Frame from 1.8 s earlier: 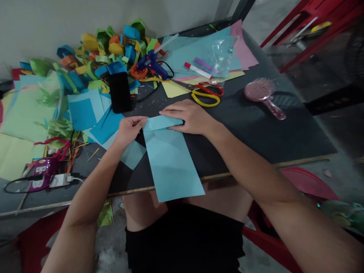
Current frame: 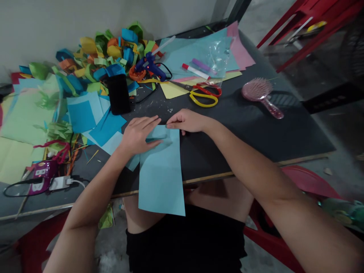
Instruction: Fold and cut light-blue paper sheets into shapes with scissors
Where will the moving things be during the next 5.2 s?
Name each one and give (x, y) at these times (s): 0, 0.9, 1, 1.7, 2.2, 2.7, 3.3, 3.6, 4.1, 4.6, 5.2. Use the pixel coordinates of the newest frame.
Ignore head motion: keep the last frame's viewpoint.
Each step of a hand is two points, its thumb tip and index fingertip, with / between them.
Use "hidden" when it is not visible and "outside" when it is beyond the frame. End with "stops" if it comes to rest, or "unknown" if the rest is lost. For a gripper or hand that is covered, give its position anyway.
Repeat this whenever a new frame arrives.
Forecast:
large folded light-blue paper sheet: (161, 170) (165, 169) (163, 168) (171, 169) (172, 164) (174, 159) (174, 160) (174, 160) (173, 160) (176, 175) (171, 170)
narrow light-blue paper strip: (158, 132) (160, 130) (159, 130) (159, 125) (154, 120) (134, 122) stops
left hand: (162, 140)/(161, 122) (164, 135)/(159, 117) (163, 135)/(159, 119) (159, 133)/(154, 120) (155, 126)/(150, 122) (135, 115)/(130, 106) (155, 127)/(145, 134) (154, 125)/(145, 135) (146, 122)/(143, 133) (156, 132)/(156, 138) (152, 127)/(152, 133)
right hand: (165, 129)/(165, 132) (163, 129)/(163, 132) (163, 129)/(164, 131) (165, 131)/(165, 126) (162, 119)/(166, 122) (164, 117)/(167, 122) (165, 114)/(173, 122) (167, 112)/(175, 122) (170, 113)/(172, 120) (162, 132)/(164, 133) (165, 128)/(165, 127)

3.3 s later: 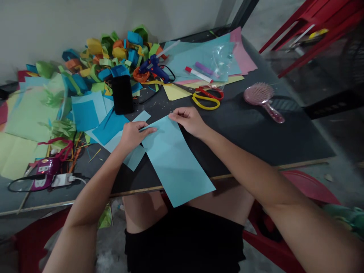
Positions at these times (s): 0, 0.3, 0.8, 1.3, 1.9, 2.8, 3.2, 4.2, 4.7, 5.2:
large folded light-blue paper sheet: (175, 160) (176, 160) (175, 160) (177, 175) (172, 170) (162, 154) (171, 153) (170, 160) (164, 157) (163, 157)
left hand: (158, 127)/(147, 134) (157, 125)/(147, 135) (149, 123)/(145, 133) (159, 133)/(158, 139) (155, 128)/(154, 133) (140, 117)/(143, 112) (145, 118)/(144, 120) (153, 124)/(153, 124) (143, 120)/(144, 123) (146, 126)/(144, 112)
right hand: (168, 115)/(175, 123) (170, 113)/(177, 123) (173, 114)/(174, 121) (165, 133)/(166, 134) (167, 129)/(167, 128) (163, 113)/(165, 114) (166, 111)/(167, 113) (155, 120)/(155, 122) (164, 117)/(165, 119) (166, 113)/(169, 116)

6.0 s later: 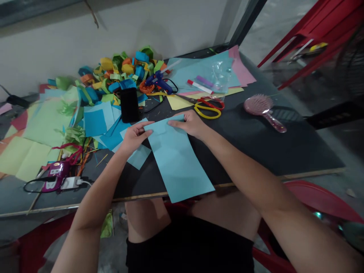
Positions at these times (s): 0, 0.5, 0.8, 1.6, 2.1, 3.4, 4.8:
large folded light-blue paper sheet: (177, 159) (176, 158) (178, 157) (182, 166) (175, 164) (174, 164) (146, 129)
left hand: (154, 132)/(153, 126) (152, 130)/(150, 122) (149, 127)/(149, 127) (156, 134)/(158, 134) (152, 129)/(154, 129) (155, 132)/(157, 133) (122, 116)/(143, 121)
right hand: (167, 124)/(168, 125) (167, 122)/(171, 124) (167, 122)/(167, 117) (161, 128)/(160, 131) (165, 123)/(165, 125) (167, 124)/(165, 127) (177, 105)/(181, 111)

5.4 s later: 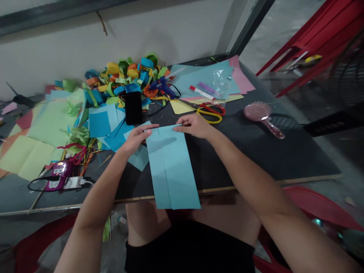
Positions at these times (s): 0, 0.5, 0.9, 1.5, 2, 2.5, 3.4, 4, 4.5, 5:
large folded light-blue paper sheet: (172, 167) (170, 170) (175, 175) (173, 170) (174, 174) (172, 173) (168, 173) (168, 172) (172, 172) (172, 175)
left hand: (153, 130)/(160, 127) (158, 136)/(159, 134) (161, 140)/(162, 140) (159, 136)/(161, 135) (161, 139)/(164, 138) stops
right hand: (173, 131)/(176, 131) (168, 131)/(167, 133) (166, 134)/(164, 137) (178, 127)/(176, 129) (169, 135)/(168, 136) (174, 133)/(173, 133) (173, 133)/(176, 133) (180, 131)/(184, 128) (181, 131)/(183, 127) (169, 136)/(169, 137)

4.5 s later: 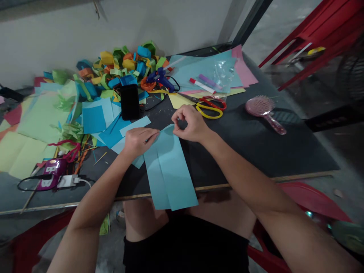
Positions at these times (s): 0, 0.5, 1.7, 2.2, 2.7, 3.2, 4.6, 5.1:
large folded light-blue paper sheet: (169, 170) (169, 173) (165, 170) (164, 161) (178, 155) (165, 152) (158, 137) (154, 120)
left hand: (158, 135)/(160, 134) (158, 136)/(160, 135) (157, 134)/(158, 134) (151, 127)/(151, 127) (154, 126)/(151, 126) (160, 138)/(162, 122) (159, 154)/(168, 154) (152, 140)/(159, 136)
right hand: (178, 127)/(181, 123) (166, 132)/(166, 134) (174, 129)/(176, 126) (177, 122)/(178, 115) (167, 122)/(168, 122) (177, 115)/(179, 116) (178, 142)/(189, 131) (187, 131)/(183, 135)

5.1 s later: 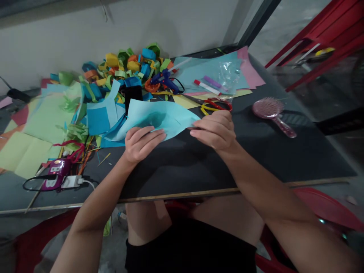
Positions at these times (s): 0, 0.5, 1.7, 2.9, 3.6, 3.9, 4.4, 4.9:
large folded light-blue paper sheet: (159, 121) (158, 104) (149, 114) (149, 114) (150, 114) (150, 114) (151, 116) (148, 114)
left hand: (157, 141)/(164, 138) (159, 141)/(166, 139) (165, 138)/(169, 135) (158, 136)/(164, 131) (163, 139)/(169, 135) stops

